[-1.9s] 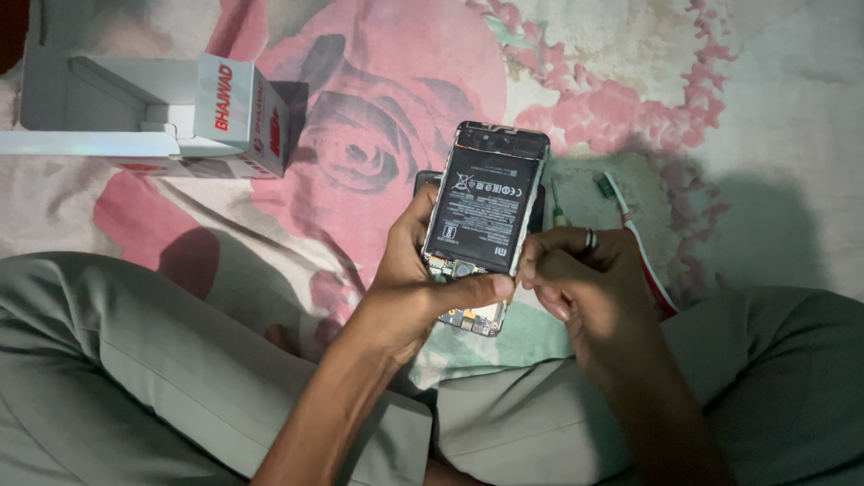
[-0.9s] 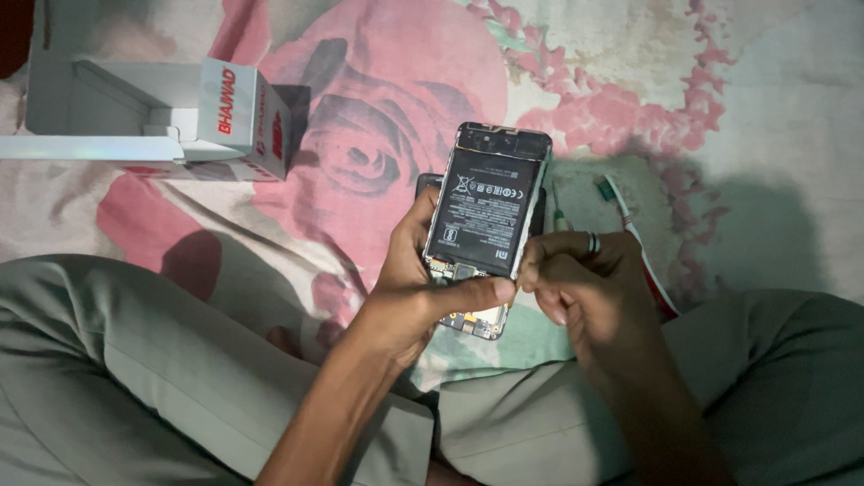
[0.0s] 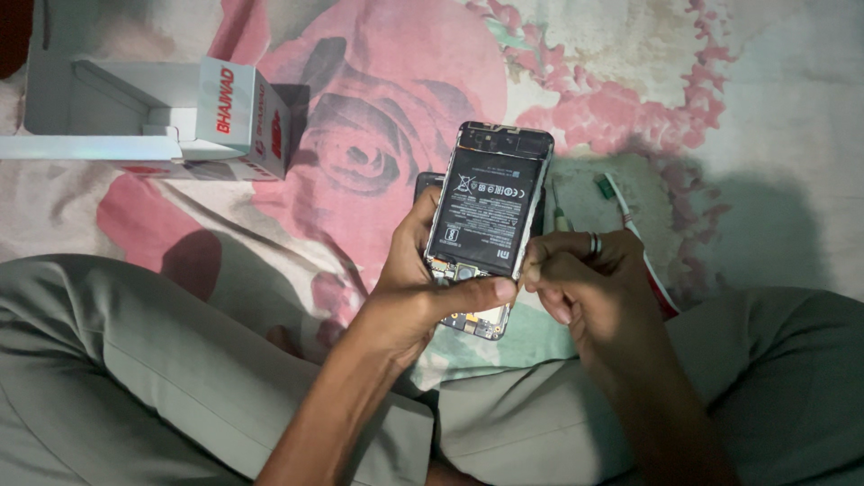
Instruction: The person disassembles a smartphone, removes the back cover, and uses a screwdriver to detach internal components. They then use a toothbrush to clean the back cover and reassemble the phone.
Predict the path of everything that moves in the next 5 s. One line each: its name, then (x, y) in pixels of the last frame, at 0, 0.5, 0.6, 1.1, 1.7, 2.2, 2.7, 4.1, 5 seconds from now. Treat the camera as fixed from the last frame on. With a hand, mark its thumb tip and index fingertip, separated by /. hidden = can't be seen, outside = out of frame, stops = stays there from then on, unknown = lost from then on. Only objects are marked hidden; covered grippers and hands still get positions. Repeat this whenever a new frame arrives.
black smartphone with exposed battery: (486, 227) (486, 227) (486, 227) (486, 227) (488, 227) (487, 227) (484, 229) (481, 230) (491, 267)
left hand: (512, 294)/(486, 208) (513, 295)/(487, 209) (513, 297)/(487, 210) (514, 297)/(488, 208) (514, 297)/(488, 208) (512, 295)/(487, 210) (510, 296)/(485, 210) (509, 299)/(489, 208) (477, 245)/(504, 198)
right hand: (542, 274)/(529, 276) (541, 276)/(528, 280) (542, 275)/(530, 279) (537, 273)/(523, 275) (543, 275)/(530, 282) (543, 275)/(530, 282) (542, 277)/(529, 283) (536, 276)/(523, 280) (555, 259)/(550, 234)

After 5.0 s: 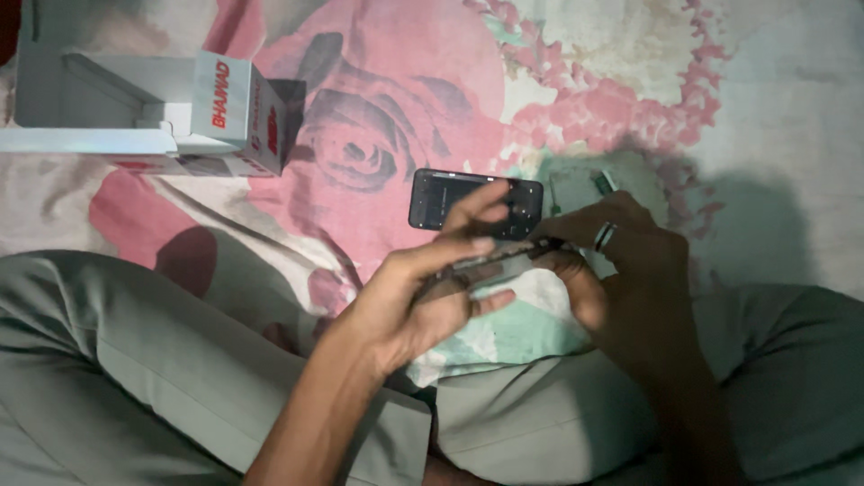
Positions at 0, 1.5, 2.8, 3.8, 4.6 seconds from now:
black smartphone with exposed battery: (489, 266) (493, 233) (466, 259) (480, 271) (481, 274)
metal tweezers: hidden hidden (646, 193) (535, 250) (565, 246)
left hand: (474, 243)/(502, 196) (460, 200)/(479, 212) (469, 194)/(472, 211) (477, 209)/(477, 216) (487, 220)/(483, 227)
right hand: (552, 258)/(547, 233) (524, 252)/(522, 234) (677, 211)/(648, 206) (533, 244)/(532, 233) (567, 219)/(542, 230)

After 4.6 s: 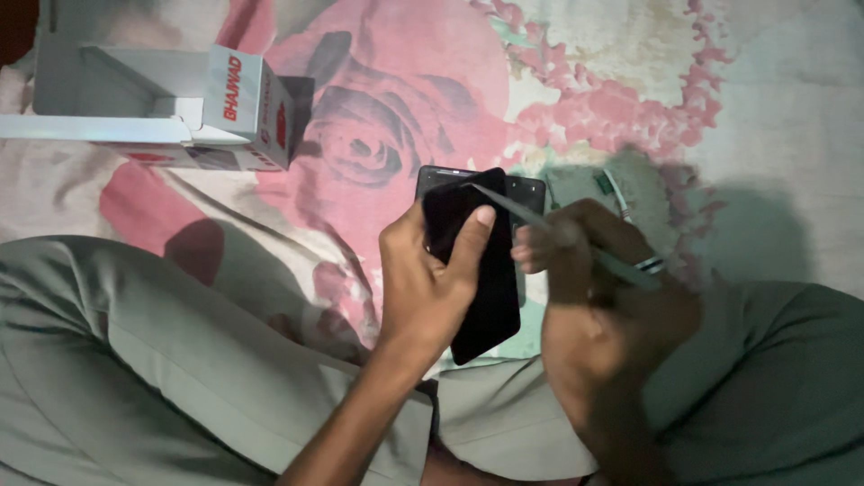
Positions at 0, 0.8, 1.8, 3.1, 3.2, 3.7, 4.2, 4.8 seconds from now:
right hand: (569, 210)/(545, 222) (565, 214)/(540, 230) (575, 213)/(555, 206) (564, 218)/(553, 211) (562, 219)/(551, 211) (568, 217)/(550, 214) (581, 215)/(566, 209) (587, 214)/(568, 212)

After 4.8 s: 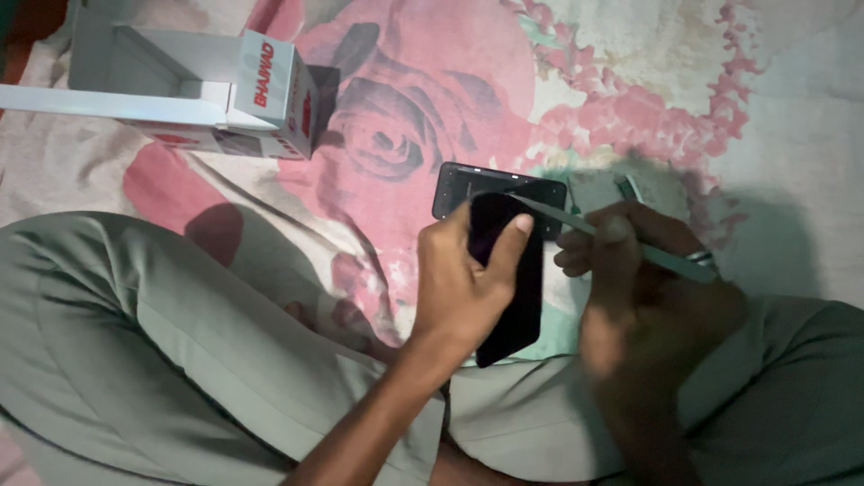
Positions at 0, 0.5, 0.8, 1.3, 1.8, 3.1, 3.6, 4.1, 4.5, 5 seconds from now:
black smartphone with exposed battery: (516, 278) (467, 260) (472, 264) (468, 261) (478, 255) (479, 261) stops
metal tweezers: (612, 239) (631, 251) (641, 257) (503, 319) stops
red and white toothbrush: (637, 193) (637, 193) (637, 193) (645, 235) (638, 194) (491, 222) (477, 231) (479, 229) (466, 235) (473, 234)
left hand: (526, 216)/(515, 227) (467, 205)/(468, 214) (475, 210)/(477, 217) (470, 207)/(471, 215) (481, 202)/(483, 206) (481, 209)/(475, 211) (480, 208)/(476, 215) (482, 206)/(478, 212) (484, 208)/(482, 214) (483, 209)/(478, 207)
right hand: (619, 217)/(598, 214) (649, 204)/(651, 203) (701, 230)/(689, 220) (655, 241)/(667, 224) (647, 221)/(662, 216) (554, 252)/(553, 243) (536, 257)/(532, 247) (542, 247)/(542, 241) (527, 248)/(528, 240) (527, 251)/(525, 246)

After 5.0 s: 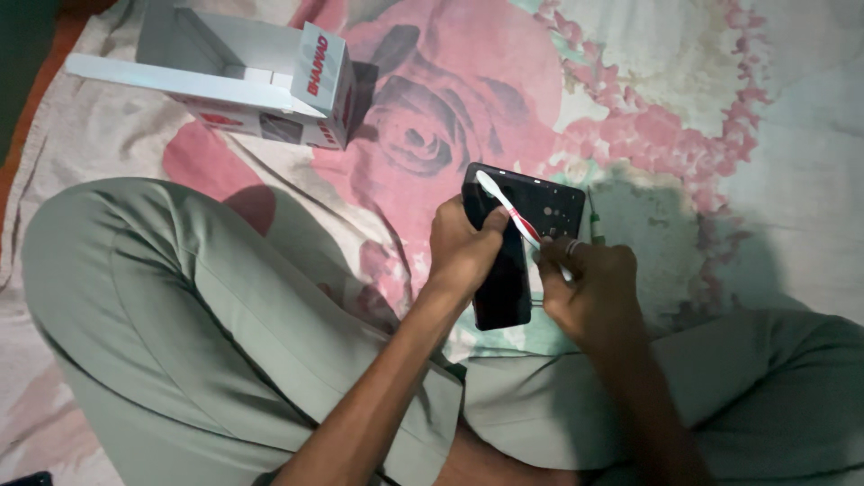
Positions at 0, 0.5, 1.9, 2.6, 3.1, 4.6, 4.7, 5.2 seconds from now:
right hand: (546, 252)/(544, 248) (549, 262)/(543, 251) (530, 260)/(532, 253) (529, 262)/(533, 255) (529, 262)/(542, 275) (542, 264)/(540, 265) (544, 267)/(538, 265) (535, 270)/(538, 275)

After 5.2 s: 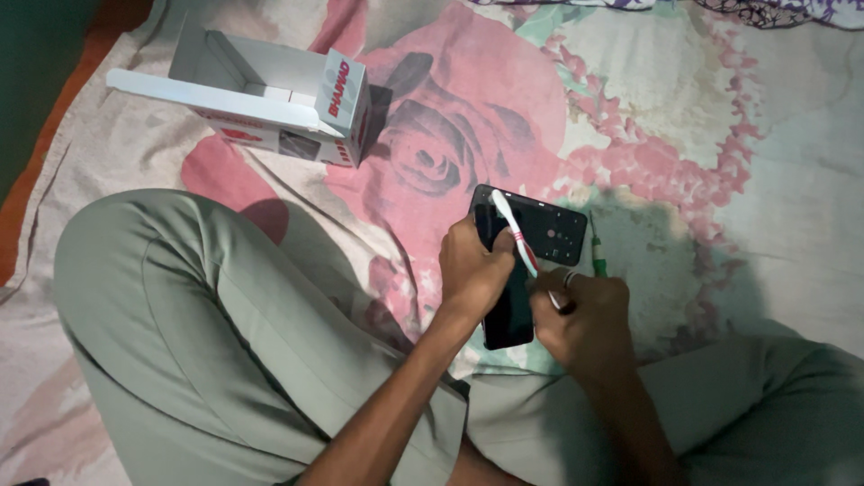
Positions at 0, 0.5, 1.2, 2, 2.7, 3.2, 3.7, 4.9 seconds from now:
right hand: (538, 291)/(540, 295) (536, 286)/(539, 287) (535, 284)/(549, 300) (541, 286)/(536, 279) (544, 287)/(537, 279) (545, 288)/(535, 279) (544, 287)/(538, 278) (546, 288)/(543, 283)

